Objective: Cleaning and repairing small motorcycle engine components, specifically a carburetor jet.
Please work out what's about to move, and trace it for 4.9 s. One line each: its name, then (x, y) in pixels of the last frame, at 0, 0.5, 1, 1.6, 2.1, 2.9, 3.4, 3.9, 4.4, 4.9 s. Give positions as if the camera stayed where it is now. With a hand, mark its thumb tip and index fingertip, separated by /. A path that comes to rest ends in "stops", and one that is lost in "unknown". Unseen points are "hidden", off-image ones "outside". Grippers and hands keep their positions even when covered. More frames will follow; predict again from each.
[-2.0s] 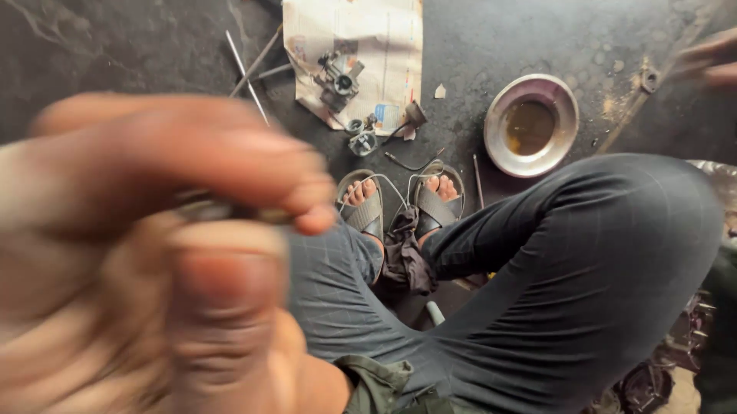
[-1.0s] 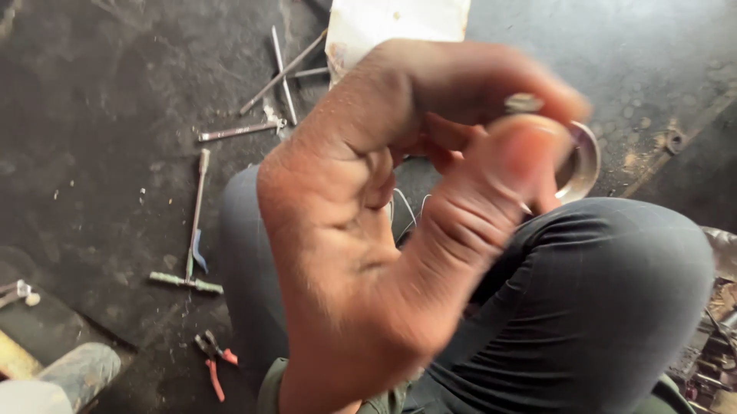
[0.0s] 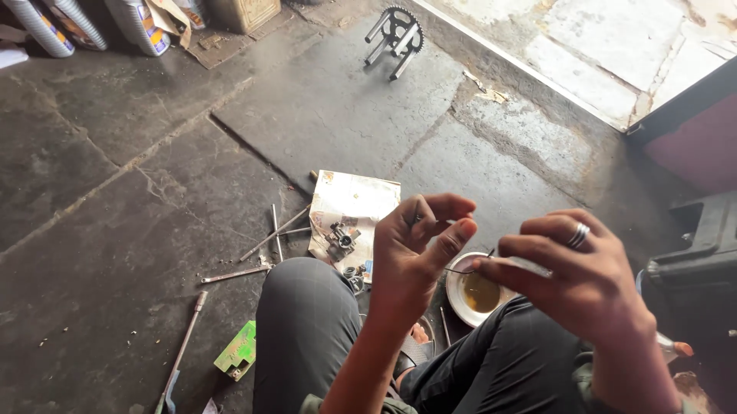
small metal carburetor jet: (417, 221) (421, 225) (425, 228) (430, 223) (418, 226) (436, 243) (432, 243) (444, 267) (456, 290) (468, 287)
thin cleaning wire: (474, 268) (471, 267) (470, 263) (479, 236) (472, 249) (487, 254) (553, 279) (505, 300) (491, 303) (485, 302)
left hand: (467, 223)/(443, 236) (465, 234)/(428, 248) (470, 241)/(426, 248) (475, 231)/(438, 251) (470, 232)/(437, 245) (484, 247)/(445, 266) (436, 245)/(421, 267) (450, 275)/(464, 276) (458, 286)/(464, 273) (466, 287)/(470, 279)
right hand: (488, 276)/(483, 267) (487, 280)/(470, 265) (485, 281)/(473, 267) (474, 246)/(460, 212) (478, 248)/(476, 231) (493, 258)/(493, 251) (581, 273)/(592, 258) (513, 300)/(529, 289) (501, 295)/(519, 291) (492, 295)/(510, 291)

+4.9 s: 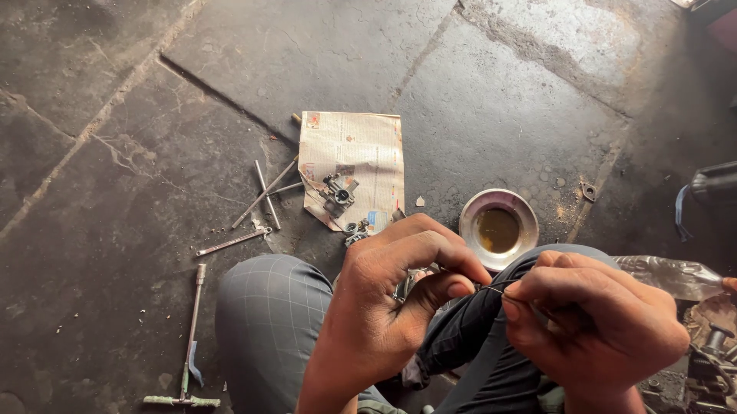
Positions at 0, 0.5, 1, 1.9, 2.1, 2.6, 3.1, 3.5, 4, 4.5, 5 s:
left hand: (469, 282)/(474, 276) (472, 282)/(474, 272) (477, 283)/(479, 272) (484, 287)/(485, 272) (485, 285)/(486, 271) (483, 285)/(485, 273) (484, 283)/(484, 273) (478, 277)/(481, 276) (483, 284)/(478, 259) (487, 286)/(478, 252) (492, 288)/(481, 240)
right hand: (505, 281)/(530, 273) (506, 279)/(533, 271) (507, 281)/(536, 271) (507, 283)/(536, 270) (506, 287)/(532, 272) (508, 281)/(535, 268) (506, 284)/(534, 269) (500, 286)/(523, 269) (505, 273)/(528, 259) (497, 275)/(522, 259) (494, 275)/(521, 260)

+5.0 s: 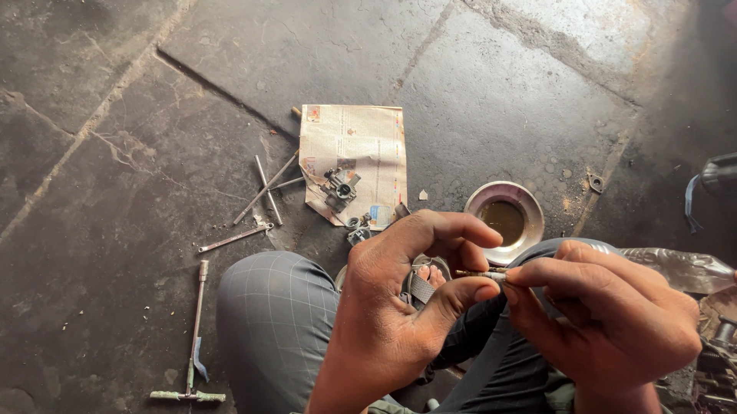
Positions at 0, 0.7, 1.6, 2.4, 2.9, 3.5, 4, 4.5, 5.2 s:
small metal carburetor jet: (481, 275) (484, 279) (488, 283) (497, 278) (503, 271) (524, 268) (510, 259) (493, 260) (539, 293)
thin cleaning wire: (507, 282) (510, 289) (515, 287) (525, 283) (520, 273) (553, 283) (551, 282) (559, 288) (552, 293)
left hand: (499, 286)/(487, 235) (500, 289)/(488, 245) (499, 293)/(492, 245) (497, 282)/(487, 246) (511, 285)/(499, 249) (525, 277)/(514, 239) (507, 267)/(497, 229) (513, 273)/(511, 232) (550, 305)/(537, 289)
right hand: (501, 270)/(529, 255) (514, 283)/(534, 269) (513, 277)/(539, 259) (523, 273)/(550, 258) (516, 273)/(529, 260) (549, 280)/(568, 266) (550, 280)/(570, 269) (565, 288)/(578, 275) (548, 290)/(568, 272)

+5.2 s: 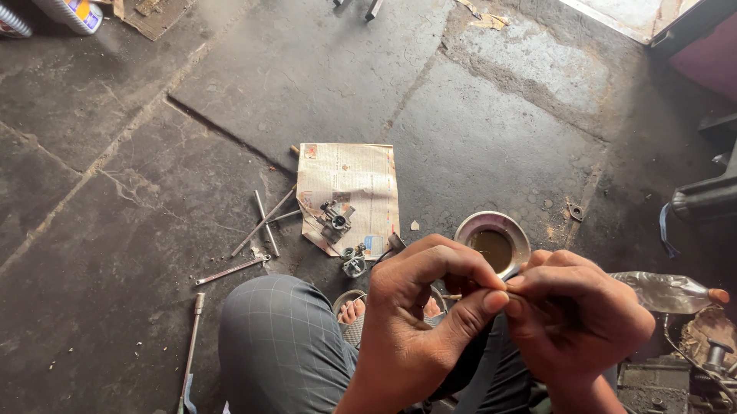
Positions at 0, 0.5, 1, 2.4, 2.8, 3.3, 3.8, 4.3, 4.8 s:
small metal carburetor jet: (497, 289) (469, 278) (417, 263) (465, 257) (466, 254) (471, 257) (472, 258) (474, 258) hidden
thin cleaning wire: (511, 293) (472, 282) (495, 257) (488, 260) stops
left hand: (507, 299)/(496, 286) (469, 281)/(456, 279) (418, 257)/(411, 256) (457, 256)/(468, 244) (460, 256)/(465, 243) (466, 261)/(470, 245) (468, 258)/(469, 245) (467, 260)/(470, 247) (466, 263)/(477, 243)
right hand: (508, 289)/(523, 275) (474, 284)/(486, 273) (504, 265)/(508, 257) (502, 263)/(511, 250) (491, 266)/(505, 252) stops

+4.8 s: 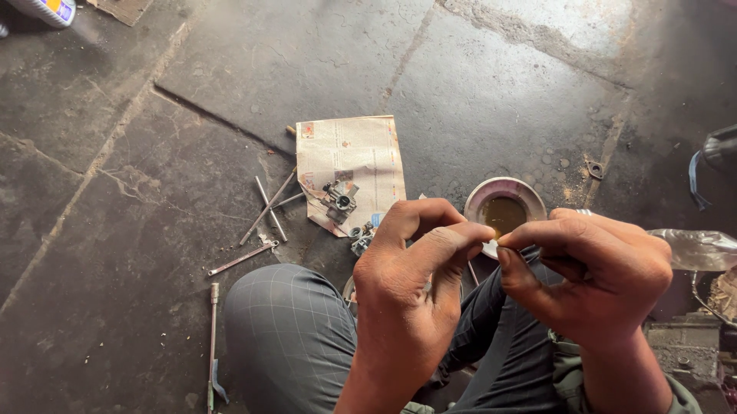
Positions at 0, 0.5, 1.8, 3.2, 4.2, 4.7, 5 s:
small metal carburetor jet: hidden hidden (471, 246) (486, 239) (493, 249) stops
thin cleaning wire: (496, 240) (497, 239) (479, 246) (498, 236) (507, 248) stops
left hand: (471, 247)/(482, 224) (464, 249)/(483, 228) (459, 244)/(464, 233) (486, 248)/(471, 237) (489, 252)/(480, 241) stops
right hand: (503, 242)/(516, 232) (502, 239)/(514, 230) (482, 251)/(496, 239) (512, 228)/(513, 208) (524, 230)/(527, 231) (511, 236)/(524, 231) (508, 241)/(520, 233)

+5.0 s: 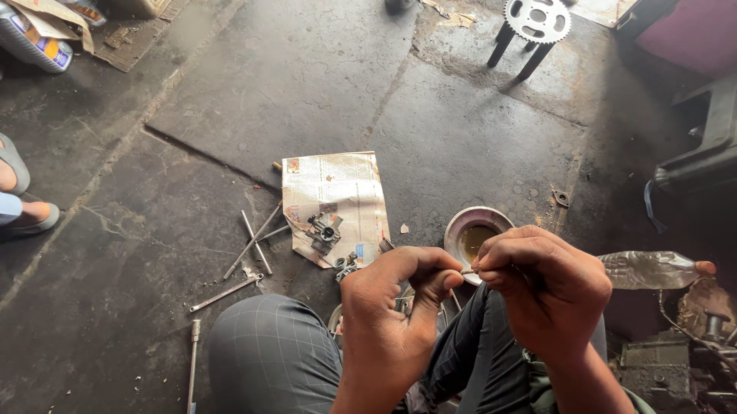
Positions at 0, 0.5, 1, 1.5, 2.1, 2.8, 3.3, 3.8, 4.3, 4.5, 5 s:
small metal carburetor jet: (466, 273) (465, 271) (466, 272) (465, 271) (467, 271) (442, 259) (428, 258) (444, 266) stops
thin cleaning wire: (478, 271) (476, 271) (477, 271) (477, 269) (479, 270) (486, 248) (482, 260) (476, 280) stops
left hand: (461, 270)/(450, 265) (458, 270)/(450, 264) (459, 269)/(452, 263) (455, 269)/(453, 263) (457, 269)/(453, 264) (439, 257)/(441, 226) (404, 250)/(420, 245) (419, 250)/(441, 269) (417, 249)/(433, 271) (417, 249)/(435, 270) (421, 249)/(440, 266)
right hand: (478, 264)/(489, 257) (480, 261)/(490, 256) (482, 259)/(492, 254) (488, 257)/(495, 253) (485, 259)/(493, 256) (508, 245)/(518, 245) (509, 263)/(520, 252) (494, 274)/(502, 267) stops

